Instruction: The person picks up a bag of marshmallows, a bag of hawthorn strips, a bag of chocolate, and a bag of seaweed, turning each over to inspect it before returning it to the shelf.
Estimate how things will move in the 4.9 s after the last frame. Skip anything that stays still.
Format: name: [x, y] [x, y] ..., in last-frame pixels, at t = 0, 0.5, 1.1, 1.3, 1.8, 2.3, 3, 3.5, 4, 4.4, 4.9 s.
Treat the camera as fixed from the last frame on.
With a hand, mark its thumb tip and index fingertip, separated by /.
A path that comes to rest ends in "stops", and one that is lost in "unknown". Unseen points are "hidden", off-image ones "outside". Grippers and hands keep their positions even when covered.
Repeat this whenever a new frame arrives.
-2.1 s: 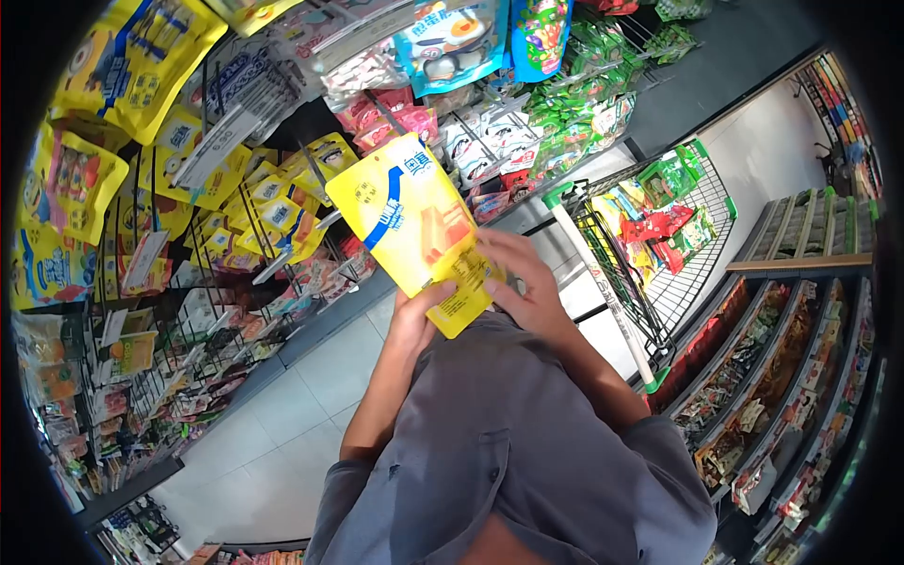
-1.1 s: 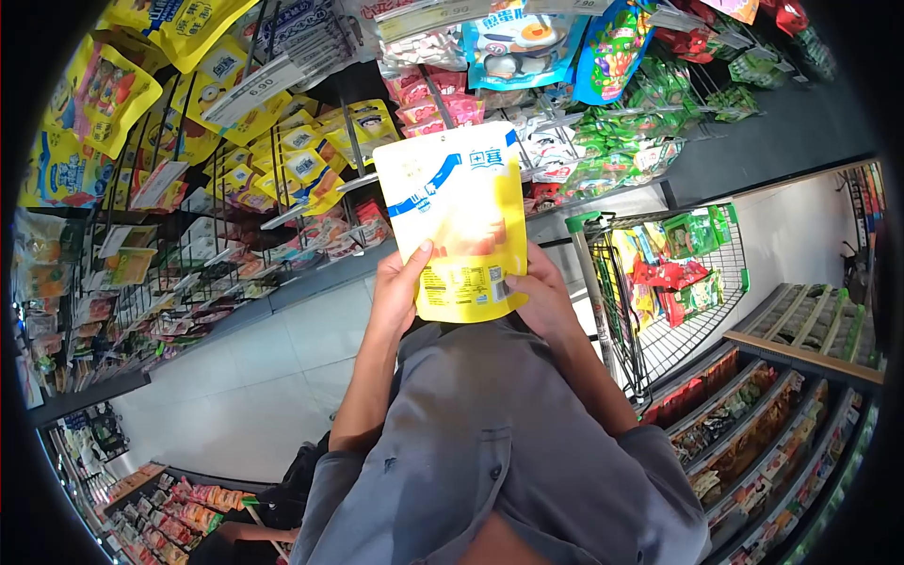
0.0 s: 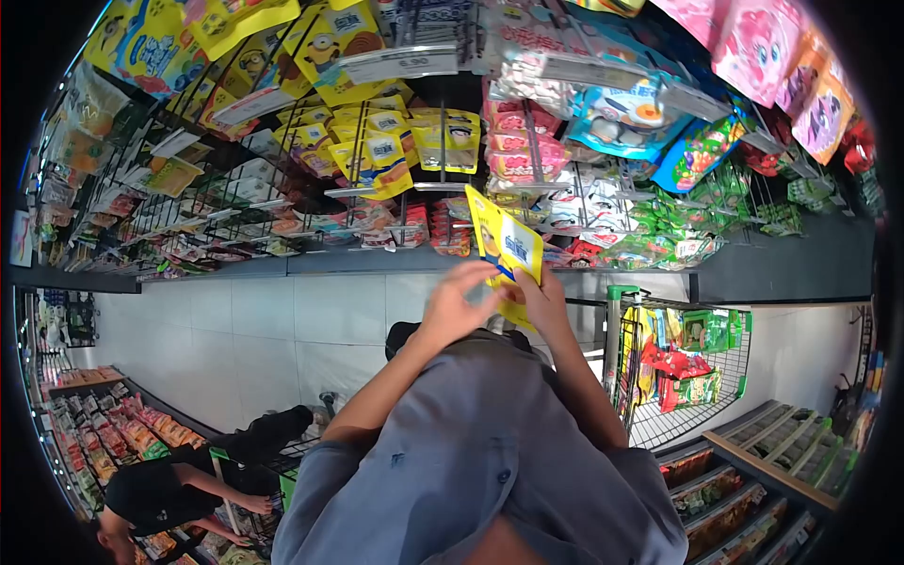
yellow hawthorn strip bag: [506, 254] [415, 258] [367, 230] [365, 220] [368, 208] [366, 202] [369, 163] [386, 164] stops
left hand: [497, 293]/[490, 268] [390, 240]/[385, 235] [357, 206]/[345, 210] [354, 197]/[341, 199] [356, 193]/[343, 192] [349, 191]/[344, 186] [348, 172]/[347, 167] [427, 261]/[429, 263] [625, 344]/[626, 341] [635, 359]/[632, 356] [638, 355]/[639, 354]
right hand: [517, 272]/[510, 263] [441, 257]/[439, 246] [383, 216]/[382, 212] [384, 207]/[383, 205] [385, 196]/[383, 194] [387, 193]/[386, 190] [381, 201]/[392, 179] [474, 286]/[474, 287] [609, 364]/[608, 364] [669, 363]/[670, 362] [662, 355]/[664, 354]

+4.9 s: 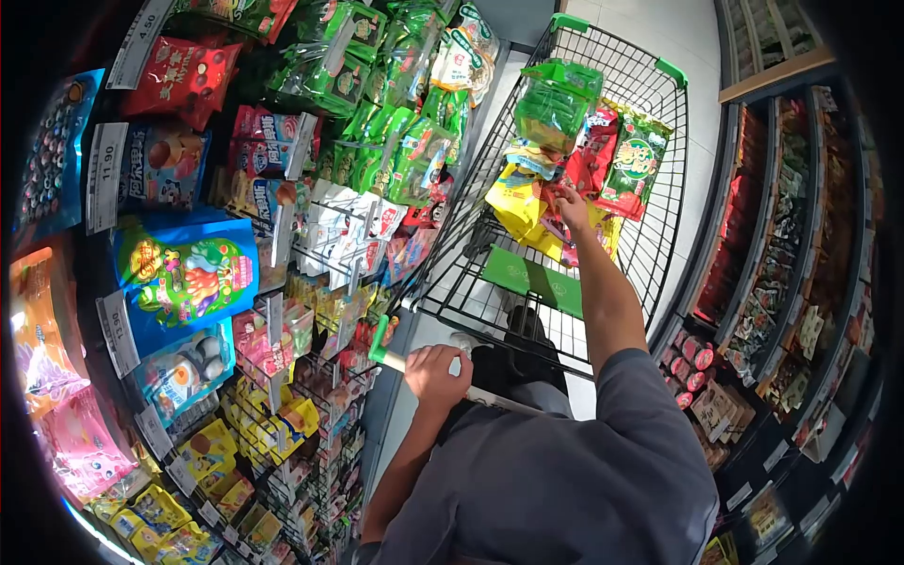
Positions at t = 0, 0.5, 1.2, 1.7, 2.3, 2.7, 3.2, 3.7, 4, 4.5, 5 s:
red Mylikes chocolate bag: [581, 172] [571, 215] [468, 307] [433, 272] [503, 186] [557, 142] [587, 124] [539, 93] [421, 126] [336, 127] [316, 107]
shopping cart with green trim: [558, 212] [569, 211] [564, 215] [564, 215] [612, 162] [650, 124] [657, 98] [631, 68] stops
left hand: [461, 355]/[458, 356] [464, 340]/[458, 334] [458, 346]/[445, 301] [421, 308]/[411, 265] [485, 227]/[483, 215] [544, 193]/[521, 188] [573, 174]/[547, 175] [567, 151]/[513, 110] [408, 140]/[416, 120] [315, 142]/[342, 121] [319, 113]/[320, 104]
right hand: [556, 197]/[561, 185] [559, 234]/[566, 223] [486, 336]/[533, 262] [453, 303]/[452, 267] [522, 223]/[520, 181] [579, 180]/[571, 149] [610, 156]/[600, 126] [567, 143]/[560, 98] [513, 132]/[492, 85] [404, 136]/[390, 115] [385, 95]/[379, 59]

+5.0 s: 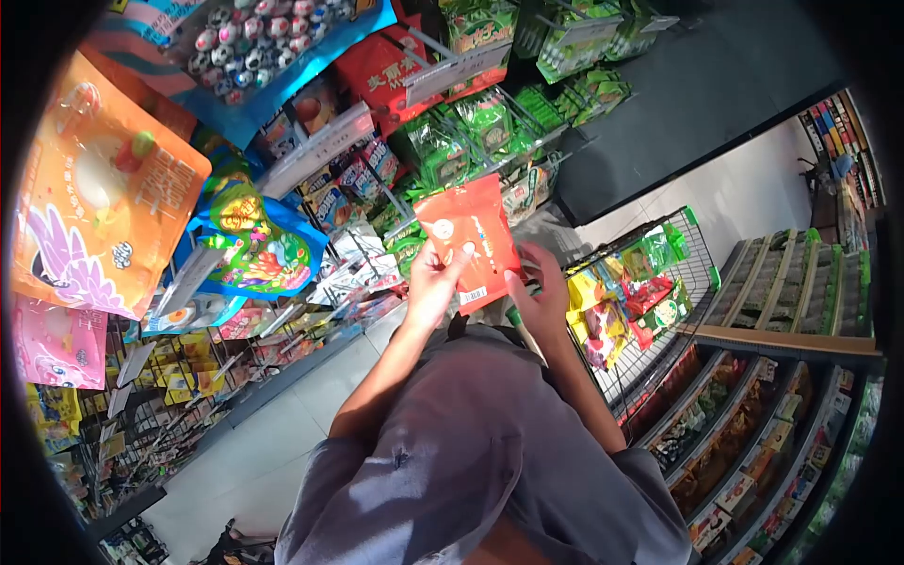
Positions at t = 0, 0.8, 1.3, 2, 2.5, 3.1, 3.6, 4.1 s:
red Mylikes chocolate bag: [470, 243] [474, 222] [439, 123] stops
left hand: [469, 248]/[468, 234] [465, 183]/[463, 177] [417, 99]/[412, 90] [423, 83]/[426, 75] [422, 91]/[418, 80] [434, 83]/[430, 70] [435, 72]/[427, 72] [427, 68]/[421, 69]
right hand: [512, 275]/[525, 244] [502, 210]/[482, 196] [464, 94]/[455, 85] [477, 76]/[467, 68] [472, 77]/[462, 68] [466, 75]/[454, 61] [465, 78]/[460, 72] [470, 74]/[460, 64]

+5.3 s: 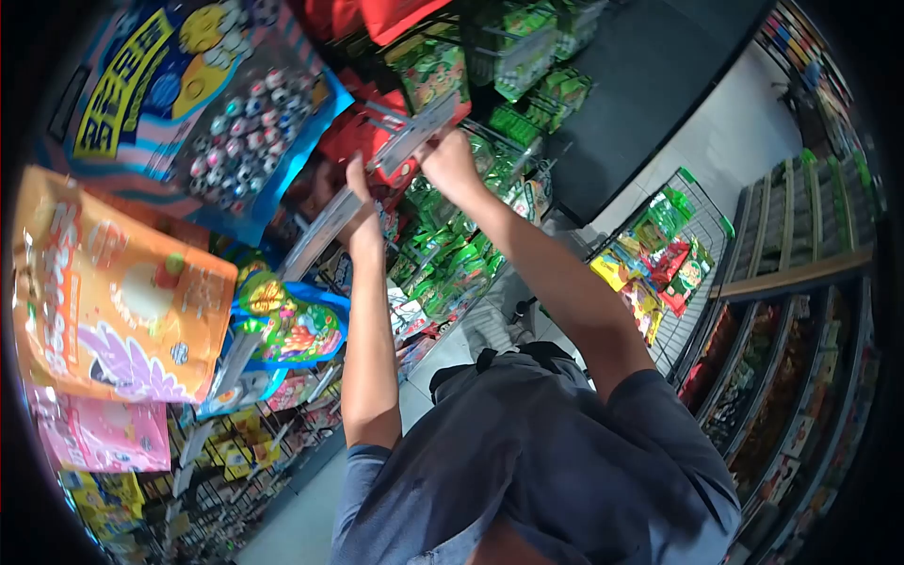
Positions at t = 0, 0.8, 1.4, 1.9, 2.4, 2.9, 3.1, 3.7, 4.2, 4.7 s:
red Mylikes chocolate bag: [670, 261] [670, 261] [670, 261] [673, 250] [670, 278] [620, 275] [598, 278] [552, 265] [535, 287] [534, 272]
shopping cart with green trim: [650, 275] [650, 275] [679, 276] [681, 267] [668, 270] stops
left hand: [355, 156]/[344, 165] [613, 334]/[611, 332] [612, 329]/[610, 328] [621, 325]/[619, 325] [625, 291]/[616, 300] [623, 275]/[614, 252] [605, 277]/[593, 255] [589, 294]/[555, 258] [528, 295]/[529, 277] [549, 295]/[544, 281]
right hand: [408, 135]/[407, 126] [645, 320]/[635, 325] [665, 278]/[660, 288] [668, 263]/[667, 272] [691, 290]/[686, 293] [653, 296]/[640, 269] [616, 304]/[604, 276] [580, 320]/[582, 274] [584, 319]/[572, 291] [576, 320]/[580, 275]

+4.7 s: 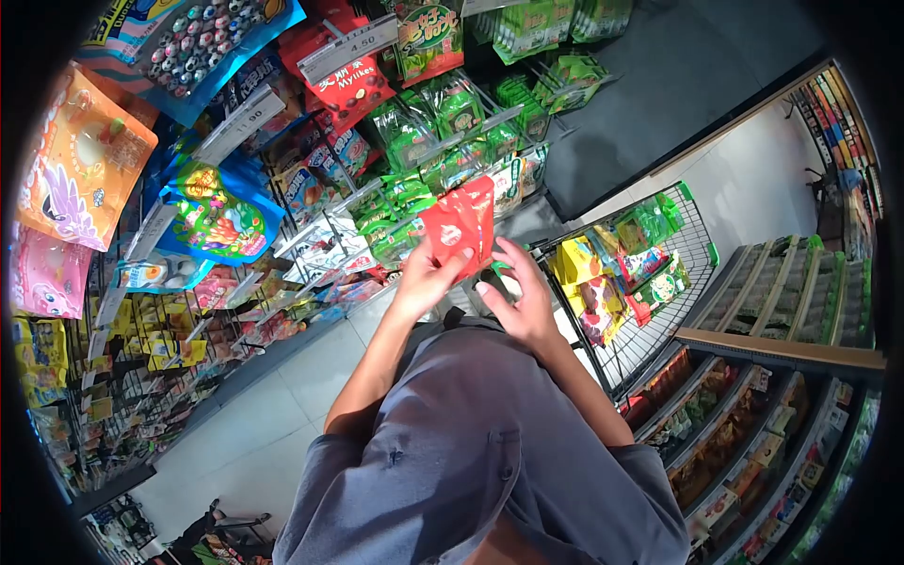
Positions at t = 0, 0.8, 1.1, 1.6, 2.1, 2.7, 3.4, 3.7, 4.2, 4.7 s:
red Mylikes chocolate bag: [460, 226] [459, 276] [443, 227] [384, 132] [363, 96] [361, 93] [352, 90] [363, 90] stops
shopping cart with green trim: [612, 287] [612, 287] [612, 287] [612, 287] [612, 287] [612, 287] [612, 287] [612, 287] [635, 283] [640, 285]
left hand: [466, 252]/[466, 237] [452, 238]/[449, 225] [421, 202]/[420, 197] [359, 95]/[353, 89] [338, 66]/[328, 61] [336, 57]/[328, 61] [337, 89]/[321, 92] [456, 227]/[455, 220] [546, 303]/[547, 297] [549, 297]/[539, 299]
right hand: [485, 285]/[505, 241] [471, 269]/[458, 250] [464, 216]/[456, 204] [398, 91]/[391, 87] [384, 54]/[378, 51] [371, 53]/[369, 49] [386, 76]/[392, 75] [483, 152]/[477, 148] [569, 285]/[559, 287] [600, 283]/[592, 287]

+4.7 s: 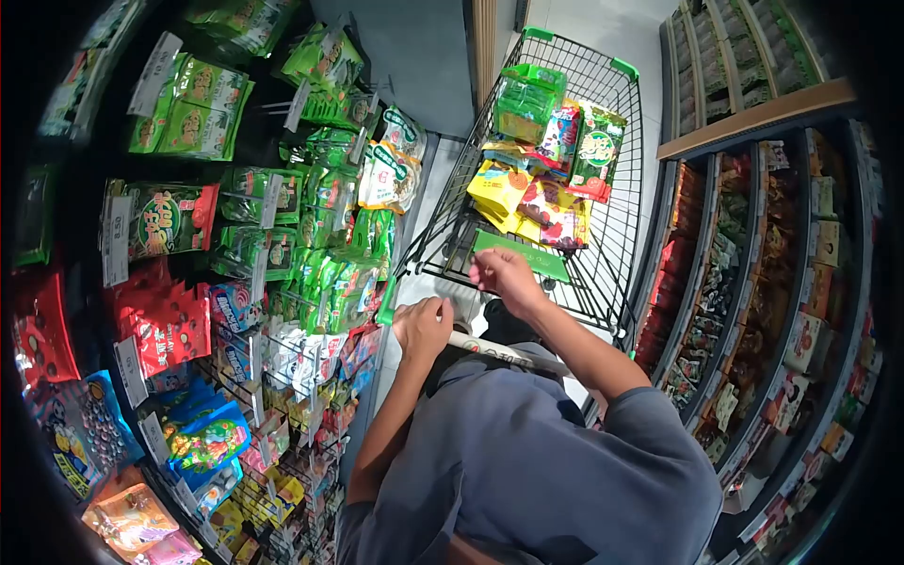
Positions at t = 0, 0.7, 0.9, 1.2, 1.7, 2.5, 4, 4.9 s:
green and red seaweed bag: [596, 153] [598, 156] [598, 155] [600, 154] [589, 160] [307, 325] [256, 347] [226, 306]
shopping cart with green trim: [540, 202] [544, 184] [544, 186] [545, 189] [528, 198] [501, 192] stops
left hand: [445, 303]/[438, 312] [455, 319]/[448, 332] [455, 320]/[448, 333] [455, 321]/[451, 328] [456, 317]/[451, 321] [303, 330]/[304, 310] [243, 335]/[255, 304] [316, 318]/[251, 290]
right hand: [482, 253]/[476, 263] [589, 188]/[585, 192] [590, 189]/[586, 191] [597, 190]/[591, 190] [591, 197]/[587, 197] [421, 309]/[406, 289] [316, 309]/[279, 288] [243, 298]/[231, 266]

